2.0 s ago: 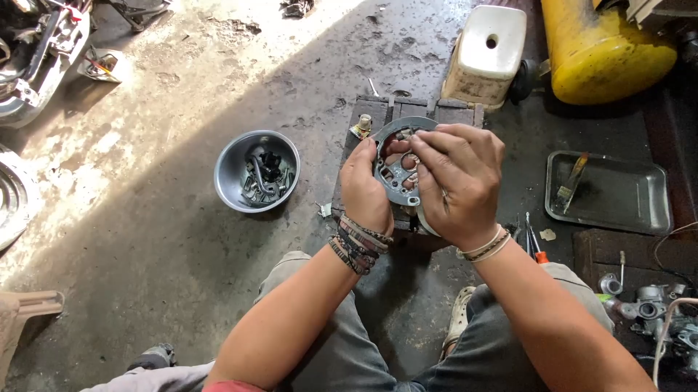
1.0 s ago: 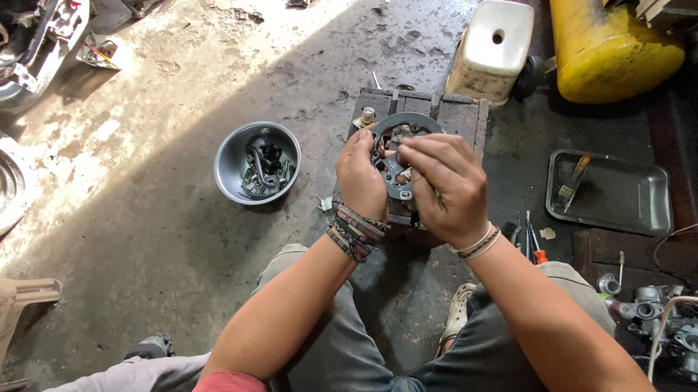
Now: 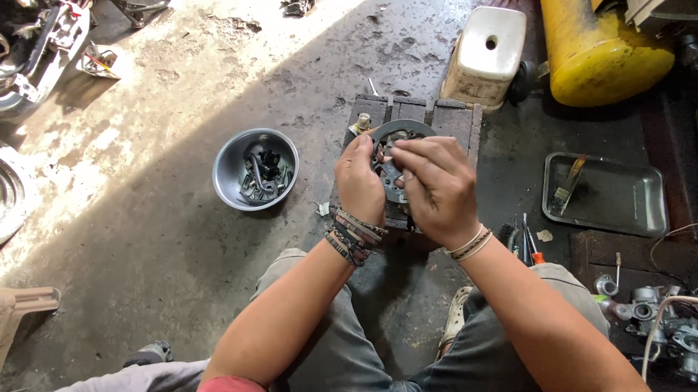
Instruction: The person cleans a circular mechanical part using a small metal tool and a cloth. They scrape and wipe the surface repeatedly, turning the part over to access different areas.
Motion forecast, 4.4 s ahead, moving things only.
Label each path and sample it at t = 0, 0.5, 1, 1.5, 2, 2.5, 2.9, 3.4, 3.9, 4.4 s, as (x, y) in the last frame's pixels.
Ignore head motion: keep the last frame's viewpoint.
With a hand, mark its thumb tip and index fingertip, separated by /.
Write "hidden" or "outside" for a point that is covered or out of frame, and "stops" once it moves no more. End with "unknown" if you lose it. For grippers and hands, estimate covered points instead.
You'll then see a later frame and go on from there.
round gray metal plate with cutouts: (405, 161) (403, 161) (401, 165) (413, 157) (412, 159) (414, 163) (452, 163) (470, 158) (440, 161) (425, 152)
thin metal scraping tool: (390, 158) (387, 159) (389, 161) (491, 153) (495, 162) (460, 170) (544, 125) (519, 130) (498, 135) (534, 121)
left hand: (363, 137)/(379, 133) (365, 137)/(379, 129) (364, 134)/(381, 135) (377, 132)/(399, 123) (381, 135)/(402, 128) (387, 141)/(409, 133) (456, 212)/(477, 188) (453, 207)/(476, 197) (428, 160)/(429, 150) (411, 148)/(414, 147)
right hand: (407, 165)/(389, 152) (405, 165)/(389, 153) (407, 167)/(390, 162) (482, 146)/(468, 143) (477, 156)/(468, 152) (450, 167)/(438, 167) (544, 93)/(504, 107) (501, 110)/(483, 120) (480, 119)/(465, 120) (516, 109)/(489, 103)

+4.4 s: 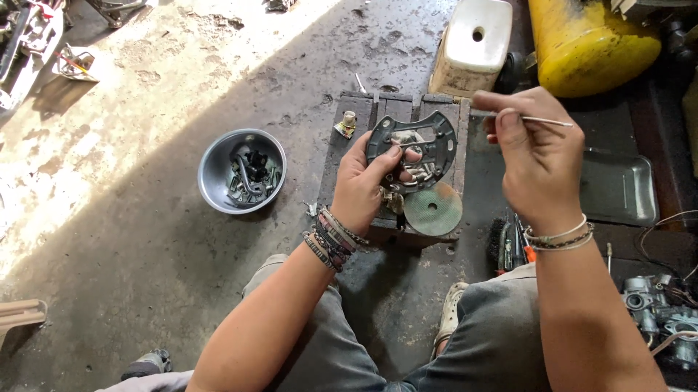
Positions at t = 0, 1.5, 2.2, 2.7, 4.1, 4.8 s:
round gray metal plate with cutouts: (411, 151) (414, 159) (412, 159) (400, 158) (388, 143) (387, 138)
thin metal scraping tool: (522, 118) (507, 145) (504, 146) (469, 158) (452, 147) (452, 130)
left hand: (397, 148)/(400, 147) (392, 154)/(396, 149) (391, 150)/(394, 149) (387, 147)/(393, 146) (383, 141)/(386, 141) (386, 145)/(382, 145)
right hand: (503, 106)/(476, 100) (473, 134)/(461, 134) (471, 138)/(460, 140) (438, 144)/(431, 136) (439, 158)/(435, 133) (441, 134)/(452, 124)

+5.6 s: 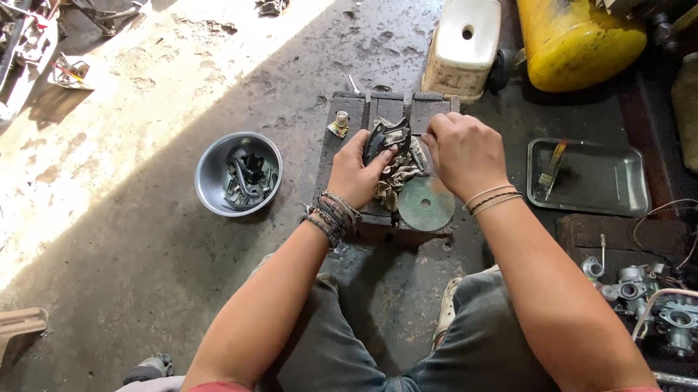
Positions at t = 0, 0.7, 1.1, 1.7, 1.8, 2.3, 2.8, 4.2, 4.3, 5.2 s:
round gray metal plate with cutouts: (386, 145) (390, 150) (387, 149) (392, 154) (391, 153) (391, 148) (392, 151) (390, 155) (390, 154) (397, 156)
thin metal scraping tool: (423, 135) (421, 143) (417, 138) (418, 142) (418, 143) (423, 139) (419, 141) (428, 154) (428, 156) (424, 150)
left hand: (389, 151)/(384, 147) (397, 156)/(388, 154) (393, 155)/(386, 152) (397, 160)/(388, 155) (396, 159)/(389, 155) (392, 156)/(390, 151) (397, 160)/(392, 154) (395, 160)/(389, 148) (395, 157)/(394, 146) (404, 166)/(402, 146)
right hand: (429, 138)/(434, 135) (425, 146)/(433, 148) (423, 140)/(428, 142) (424, 150)/(426, 150) (424, 144)/(427, 146) (427, 143)/(432, 145) (427, 147)/(429, 146) (430, 158)/(432, 153) (427, 163)/(428, 153) (429, 155)/(431, 152)

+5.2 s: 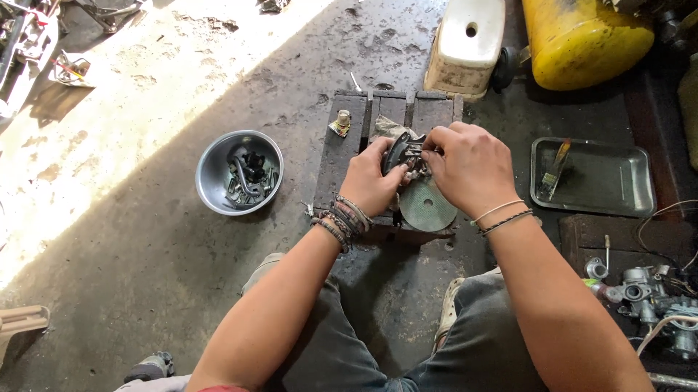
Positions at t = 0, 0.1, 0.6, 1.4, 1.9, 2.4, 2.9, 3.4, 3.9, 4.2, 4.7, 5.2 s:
left hand: (405, 167)/(403, 147) (402, 165)/(402, 144) (403, 167)/(407, 138) (400, 167)/(402, 137) (399, 167)/(400, 136) (399, 166)/(401, 135) (401, 167)/(405, 136) (395, 166)/(400, 136) (395, 168)/(399, 134) (400, 167)/(405, 135) (393, 168)/(395, 133) (395, 166)/(395, 132)
right hand: (430, 155)/(432, 152) (428, 152)/(428, 151) (431, 148)/(434, 147) (425, 158)/(425, 143) (422, 151)/(423, 140) (418, 149)/(421, 144) (422, 152)/(425, 141) (420, 148)/(424, 154) (422, 146)/(422, 142) (424, 142)/(422, 144) (417, 148)/(420, 147) (418, 142)/(422, 141)

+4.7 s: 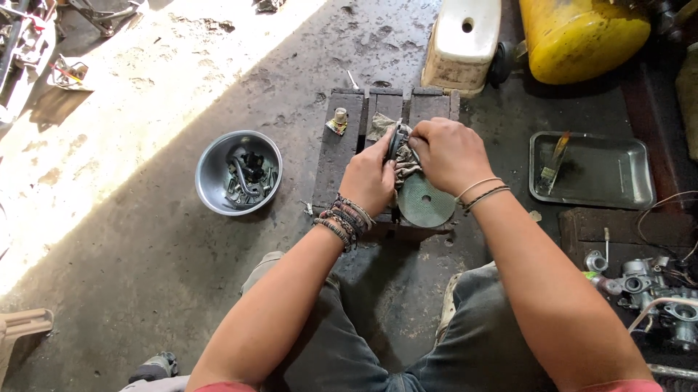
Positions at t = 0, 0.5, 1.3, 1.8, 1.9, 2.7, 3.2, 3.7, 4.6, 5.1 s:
round gray metal plate with cutouts: (395, 145) (393, 147) (400, 150) (398, 145) (398, 145) (399, 147) (400, 151) (410, 164) (387, 132) (386, 130)
left hand: (391, 164)/(393, 129) (393, 162)/(392, 128) (399, 176)/(399, 135) (401, 164)/(392, 127) (404, 161)/(397, 128) (397, 165)/(402, 136) (395, 165)/(402, 141) (396, 151)/(404, 140) (372, 132)/(371, 126) (376, 135)/(374, 127)
right hand: (415, 143)/(417, 143) (415, 137)/(420, 137) (425, 143)/(424, 142) (420, 143)/(419, 130) (420, 138)/(420, 130) (422, 142)/(423, 131) (424, 139)/(432, 145) (441, 142)/(442, 157) (413, 149)/(412, 144) (410, 150)/(412, 143)

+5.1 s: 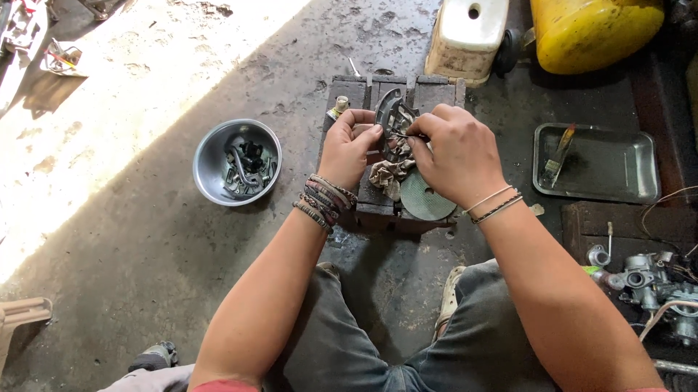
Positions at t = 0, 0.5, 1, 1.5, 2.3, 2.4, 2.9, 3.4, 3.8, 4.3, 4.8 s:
left hand: (379, 126)/(377, 117) (380, 132)/(375, 121) (392, 134)/(380, 121) (399, 137)/(389, 124) (390, 134)/(380, 122) (392, 135)/(381, 123) (391, 135)/(381, 124) (395, 135)/(386, 124) (392, 131)/(384, 121) (398, 132)/(389, 115) (379, 121)/(373, 108)

